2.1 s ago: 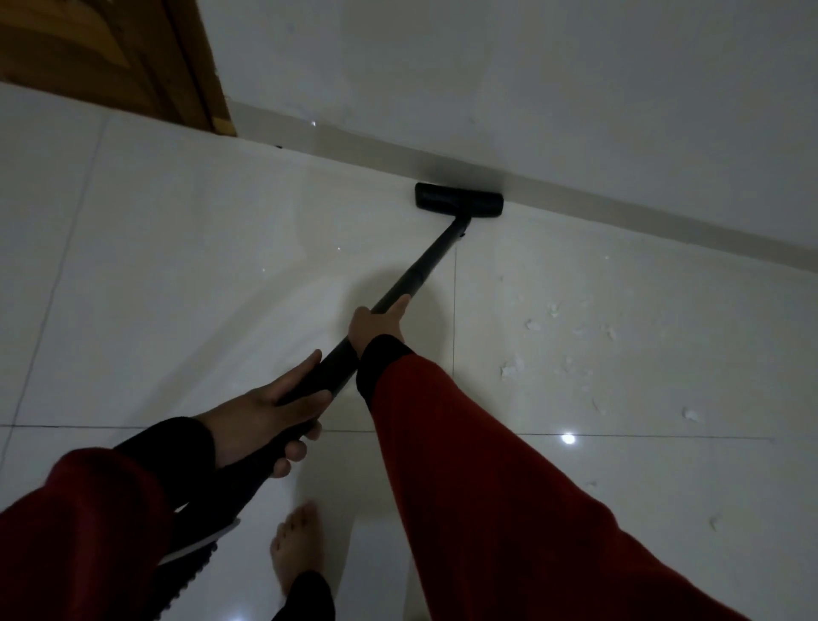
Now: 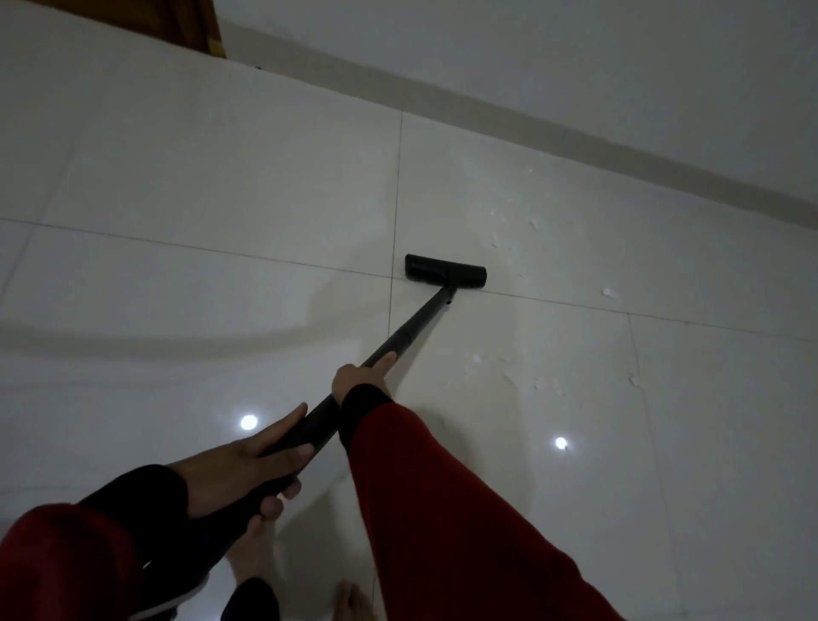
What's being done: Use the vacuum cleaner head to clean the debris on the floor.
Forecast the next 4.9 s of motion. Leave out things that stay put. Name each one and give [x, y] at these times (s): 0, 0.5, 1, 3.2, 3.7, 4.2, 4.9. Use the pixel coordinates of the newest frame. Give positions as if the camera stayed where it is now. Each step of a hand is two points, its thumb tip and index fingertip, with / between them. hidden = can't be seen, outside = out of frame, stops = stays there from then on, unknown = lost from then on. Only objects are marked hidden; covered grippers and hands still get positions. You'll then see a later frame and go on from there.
black vacuum wand with floor head: [390, 350] [408, 453] [392, 501] hidden outside outside [472, 444]
left hand: [316, 441]/[315, 395] [333, 606]/[321, 506] outside/[294, 595] unknown

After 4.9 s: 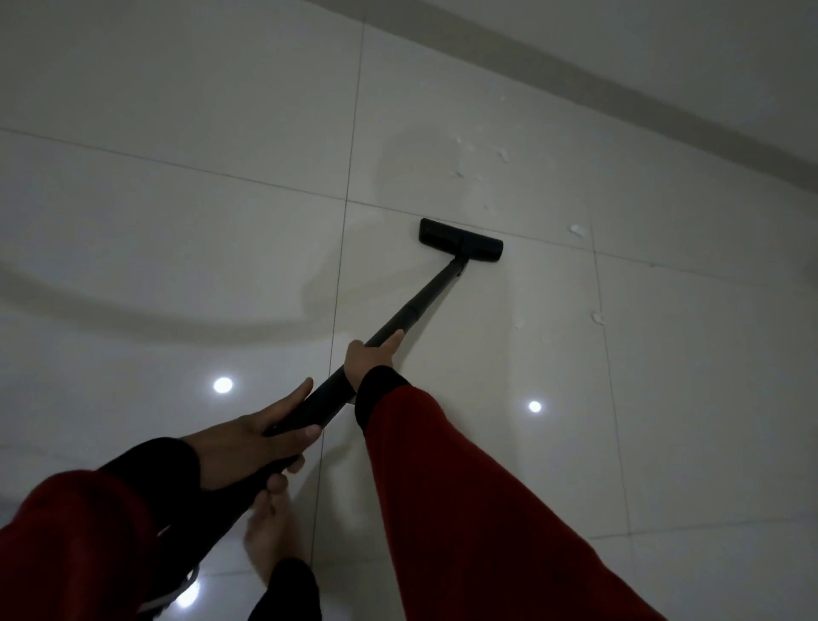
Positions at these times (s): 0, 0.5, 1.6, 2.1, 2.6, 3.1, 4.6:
black vacuum wand with floor head: [394, 328] [431, 196] [469, 23] [478, 20] [511, 23] [523, 45] [556, 164]
left hand: [315, 443]/[323, 368] [378, 212]/[369, 223] outside/[418, 36] [444, 24]/[440, 29] [478, 28]/[472, 33] [500, 48]/[490, 56] [518, 160]/[510, 164]
right hand: [352, 346]/[401, 330] [388, 230]/[426, 226] [431, 57]/[461, 68] [453, 50]/[463, 57] [484, 51]/[500, 60] [499, 65]/[523, 71] [518, 183]/[546, 193]

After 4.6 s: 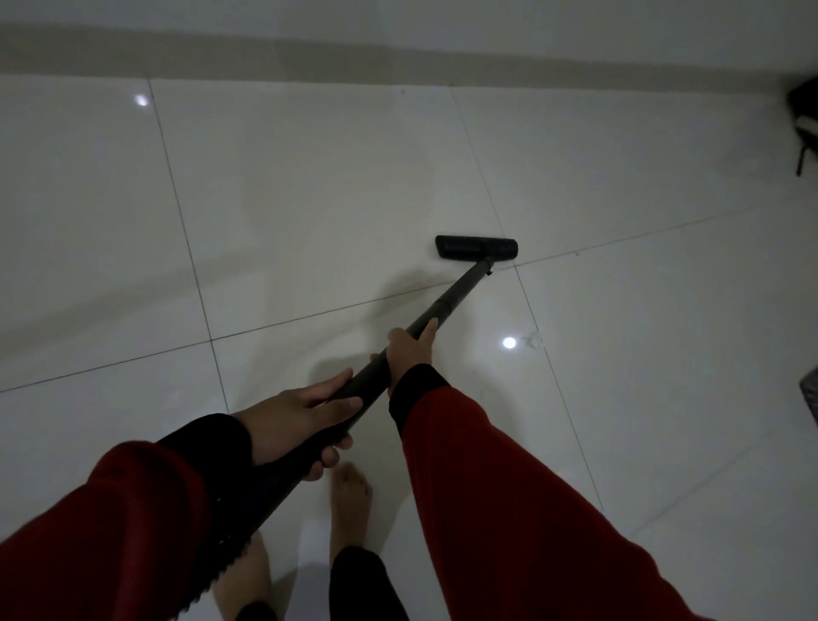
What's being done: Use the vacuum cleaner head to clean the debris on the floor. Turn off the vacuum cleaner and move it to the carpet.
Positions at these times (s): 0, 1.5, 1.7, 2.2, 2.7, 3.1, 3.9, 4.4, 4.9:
black vacuum wand with floor head: [426, 320] [510, 511] [526, 536] outside outside outside outside outside outside
left hand: [364, 399]/[363, 363] outside/[461, 579] outside/[475, 597] outside outside outside outside unknown
right hand: [390, 340]/[430, 319] [467, 507]/[482, 478] [483, 530]/[504, 494] [406, 607]/[453, 570] outside outside outside outside outside

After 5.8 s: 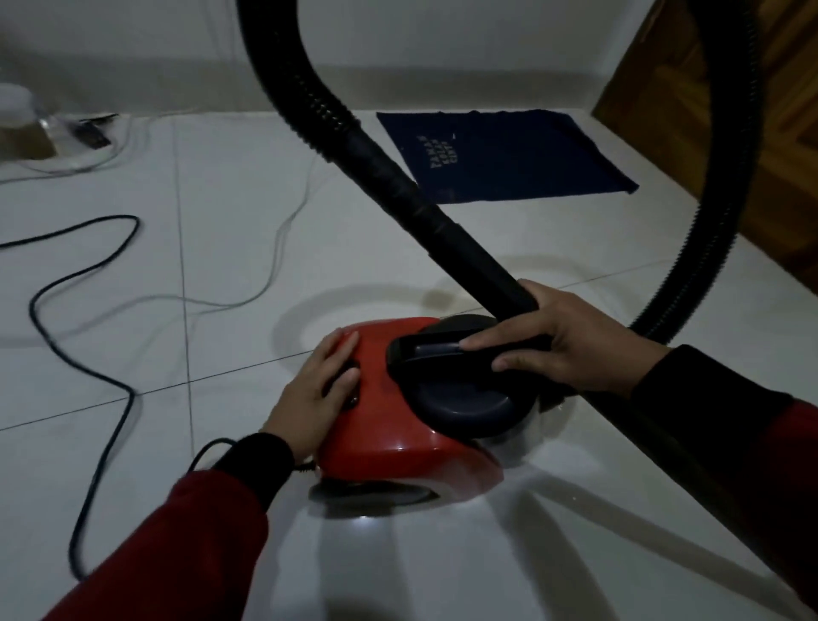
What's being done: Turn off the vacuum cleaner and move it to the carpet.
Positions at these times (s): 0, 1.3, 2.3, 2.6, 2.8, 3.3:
black vacuum wand with floor head: [543, 335] [549, 340] outside outside outside [438, 15]
red and black vacuum cleaner canister: [422, 403] [423, 407] outside outside outside [410, 62]
left hand: [360, 365]/[358, 326] [457, 352]/[466, 294] outside outside outside [415, 45]/[397, 48]
right hand: [488, 364]/[456, 322] [487, 354]/[491, 239] outside outside outside [418, 38]/[378, 1]

